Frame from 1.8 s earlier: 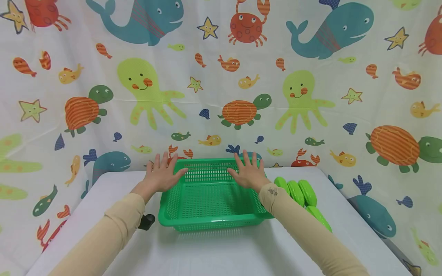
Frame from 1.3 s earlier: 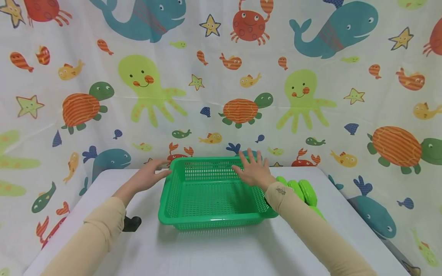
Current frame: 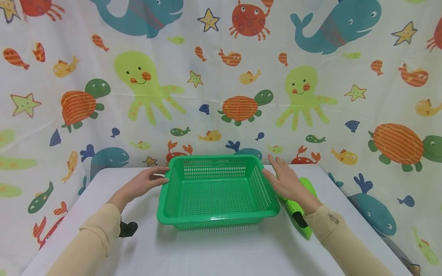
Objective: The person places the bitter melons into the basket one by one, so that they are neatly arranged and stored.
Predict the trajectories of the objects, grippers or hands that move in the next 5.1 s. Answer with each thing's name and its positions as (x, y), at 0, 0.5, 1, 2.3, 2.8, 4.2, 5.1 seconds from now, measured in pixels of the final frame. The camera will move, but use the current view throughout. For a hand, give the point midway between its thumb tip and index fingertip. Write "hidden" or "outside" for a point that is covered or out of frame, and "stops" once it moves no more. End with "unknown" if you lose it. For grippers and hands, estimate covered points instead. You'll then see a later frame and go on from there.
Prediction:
green bitter melon: (319, 218) (319, 218) (319, 218) (317, 220) (316, 220) (265, 165) (221, 162)
right hand: (263, 163) (283, 174) (298, 187) (309, 215) (308, 213) (263, 162) (214, 157)

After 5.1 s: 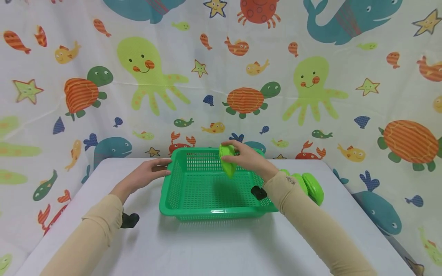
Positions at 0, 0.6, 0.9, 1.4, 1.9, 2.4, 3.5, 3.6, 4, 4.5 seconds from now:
green bitter melon: (227, 160) (209, 165) (201, 168) (196, 174) (192, 178) (193, 179) (188, 181) stops
right hand: (218, 151) (198, 157) (191, 161) (187, 166) (182, 170) (183, 172) (180, 174) stops

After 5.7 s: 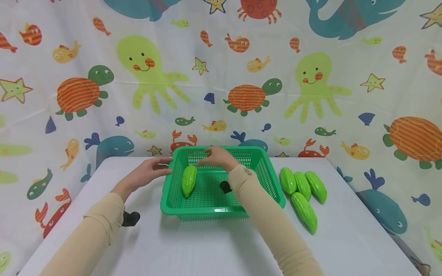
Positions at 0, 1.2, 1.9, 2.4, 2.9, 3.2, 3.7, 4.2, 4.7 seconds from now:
right hand: (196, 157) (232, 147) (264, 157) (289, 169) (298, 183) (299, 193) (297, 202) (295, 206) (295, 210)

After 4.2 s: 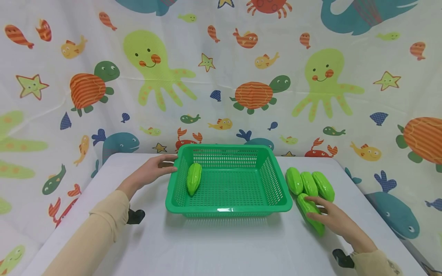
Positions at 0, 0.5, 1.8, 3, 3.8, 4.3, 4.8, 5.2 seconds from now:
green bitter melon: (311, 213) (312, 214) (313, 188) (261, 158) (240, 156) (227, 163) (218, 170) (213, 175)
right hand: (303, 207) (302, 211) (307, 181) (254, 153) (230, 150) (216, 156) (207, 164) (202, 169)

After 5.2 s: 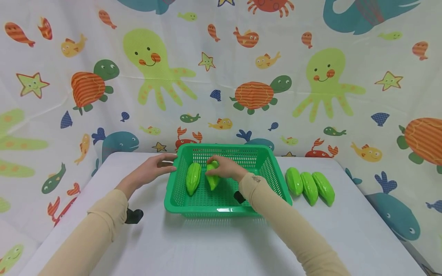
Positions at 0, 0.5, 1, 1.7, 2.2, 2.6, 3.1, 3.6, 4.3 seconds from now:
right hand: (202, 169) (199, 172) (199, 172) (197, 172) (196, 173) (198, 169) (211, 156) (227, 150) (260, 154)

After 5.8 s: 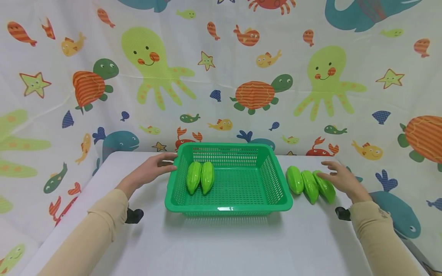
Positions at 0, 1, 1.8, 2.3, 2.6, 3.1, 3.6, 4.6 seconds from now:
green bitter melon: (325, 186) (325, 187) (324, 187) (325, 184) (328, 177) (313, 158) (292, 152) (255, 147)
right hand: (316, 169) (317, 180) (315, 182) (319, 177) (322, 169) (308, 150) (287, 145) (248, 140)

